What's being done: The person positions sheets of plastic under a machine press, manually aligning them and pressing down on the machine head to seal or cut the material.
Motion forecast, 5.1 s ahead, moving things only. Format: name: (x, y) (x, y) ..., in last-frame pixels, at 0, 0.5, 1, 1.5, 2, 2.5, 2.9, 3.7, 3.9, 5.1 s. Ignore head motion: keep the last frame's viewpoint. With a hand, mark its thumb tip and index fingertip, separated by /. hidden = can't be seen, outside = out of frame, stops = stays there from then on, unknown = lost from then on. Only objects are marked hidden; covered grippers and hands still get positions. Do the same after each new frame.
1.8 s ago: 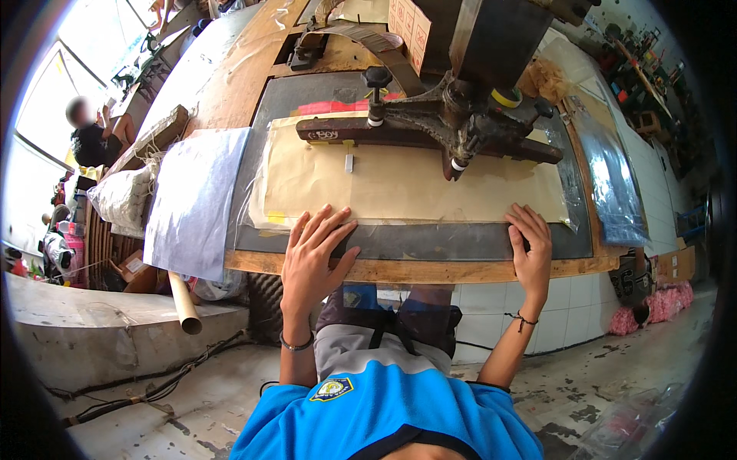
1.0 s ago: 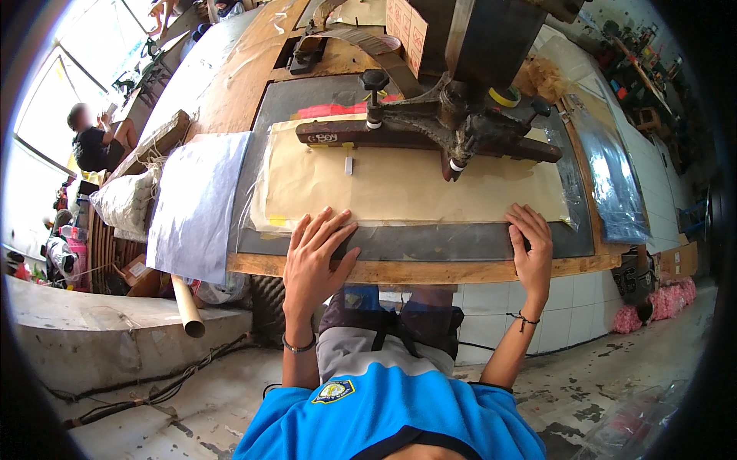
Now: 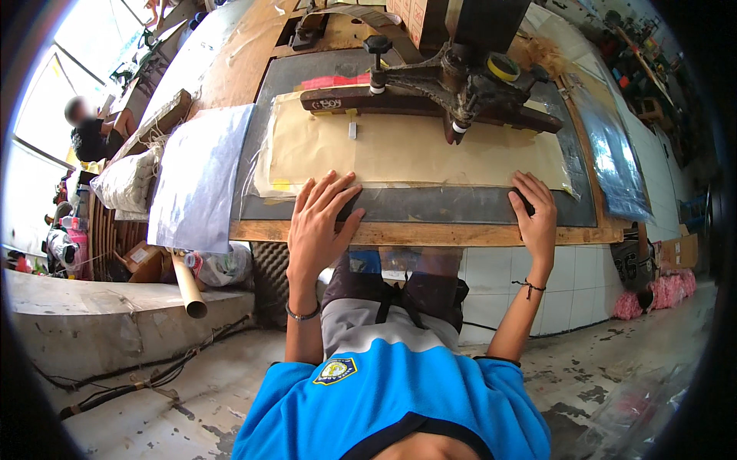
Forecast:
left hand: (360, 212)/(357, 186) (373, 193)/(369, 165) (373, 200)/(370, 176) (429, 188)/(432, 156) (434, 186)/(443, 152) (461, 186)/(484, 161) (493, 182)/(514, 164) (425, 196)/(434, 169) (420, 183)/(415, 150) (431, 178)/(433, 159)
right hand: (511, 193)/(514, 179) (461, 179)/(474, 151) (450, 210)/(455, 172) (454, 201)/(463, 167) (446, 222)/(456, 180) (460, 225)/(475, 186) (469, 216)/(496, 182) (431, 242)/(444, 196) (465, 220)/(468, 197) (476, 191)/(471, 160)

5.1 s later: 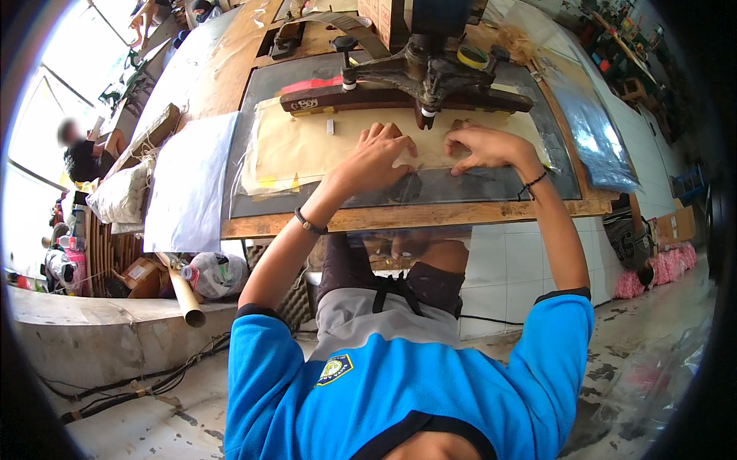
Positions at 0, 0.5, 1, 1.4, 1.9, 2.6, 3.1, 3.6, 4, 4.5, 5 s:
left hand: (407, 166)/(408, 148) (402, 166)/(405, 152) (365, 188)/(381, 156) (371, 188)/(380, 151) (360, 225)/(349, 184) (356, 204)/(342, 163) (361, 200)/(348, 162) (343, 192)/(339, 166) (331, 196)/(334, 178) stops
right hand: (453, 175)/(446, 146) (447, 164)/(436, 149) (450, 174)/(444, 155) (418, 187)/(419, 151) (457, 209)/(459, 173) (454, 176)/(461, 147) (460, 165)/(466, 140) (477, 175)/(475, 158) (488, 171)/(483, 167) (492, 170)/(488, 167) (495, 171)/(491, 168)

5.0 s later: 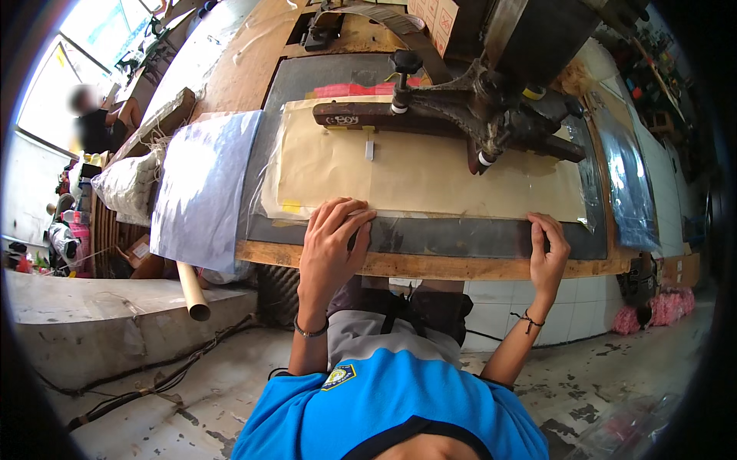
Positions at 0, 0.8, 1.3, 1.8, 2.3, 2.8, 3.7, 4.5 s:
right hand: (535, 223)/(531, 217) (536, 224)/(532, 218) (533, 226)/(529, 220) (532, 226)/(529, 220) (530, 224)/(527, 218) (531, 224)/(528, 218) (533, 223)/(530, 218) (412, 234)/(427, 189)

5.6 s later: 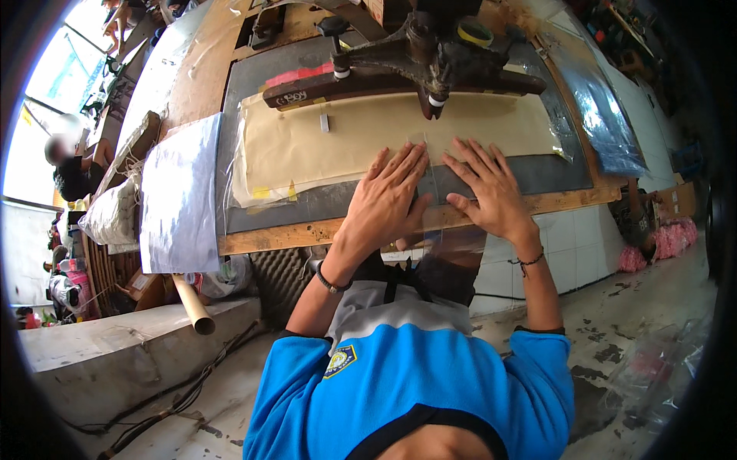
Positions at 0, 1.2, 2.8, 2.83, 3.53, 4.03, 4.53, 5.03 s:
clear plastic sheet: (424, 184) (432, 190) (596, 90) (582, 86) (590, 106) hidden hidden hidden
clear plastic sheet: hidden hidden (172, 197) (172, 197) (176, 197) (179, 197) (213, 182) (262, 163)
left hand: (425, 196)/(424, 154) (441, 211)/(420, 164) (221, 166)/(191, 156) (221, 166)/(191, 157) (220, 166)/(211, 156) (249, 164)/(233, 153) (213, 182)/(221, 183) (352, 206)/(338, 158)
right hand: (445, 200)/(443, 155) (459, 184)/(467, 149) (630, 130)/(624, 129) (625, 129)/(619, 125) (635, 119)/(640, 127) (498, 150)/(523, 152) (332, 194)/(337, 172) (330, 191)/(320, 144)

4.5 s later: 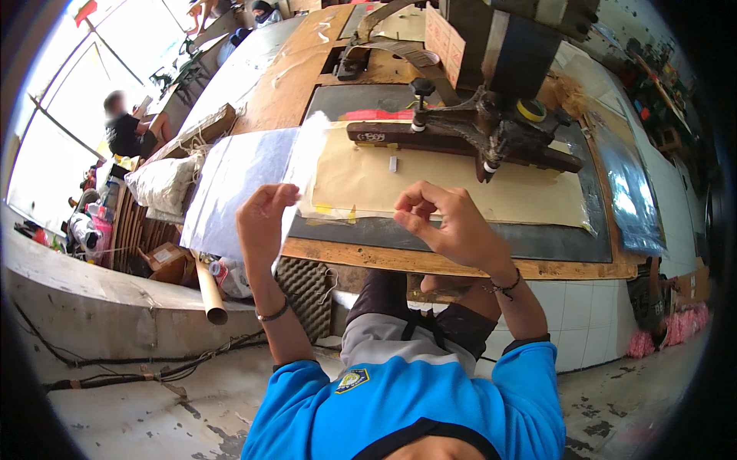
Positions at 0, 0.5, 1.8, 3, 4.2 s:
clear plastic sheet: (297, 184) (367, 179) (406, 188) (467, 238) (460, 235)
left hand: (287, 185)/(291, 188) (406, 239)/(406, 196) (431, 233)/(434, 186) (436, 252)/(423, 205) (417, 218)/(406, 184)
right hand: (395, 223)/(401, 207) (395, 220)/(392, 180) (452, 213)/(428, 208) (545, 202)/(551, 194) (515, 218)/(521, 196)

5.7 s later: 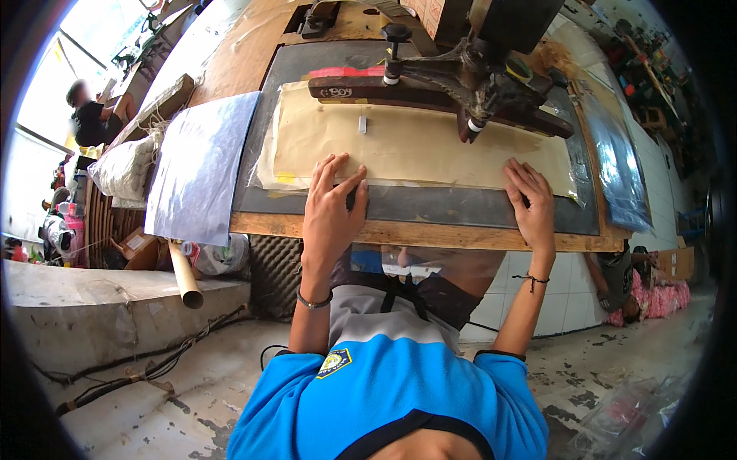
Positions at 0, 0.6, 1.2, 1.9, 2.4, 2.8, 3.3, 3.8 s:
right hand: (507, 185)/(507, 167) (507, 183)/(507, 164) (507, 184)/(506, 162) (523, 180)/(521, 172) (522, 180)/(519, 175) (520, 184)/(520, 174) (523, 189)/(521, 179) (525, 188)/(523, 181)

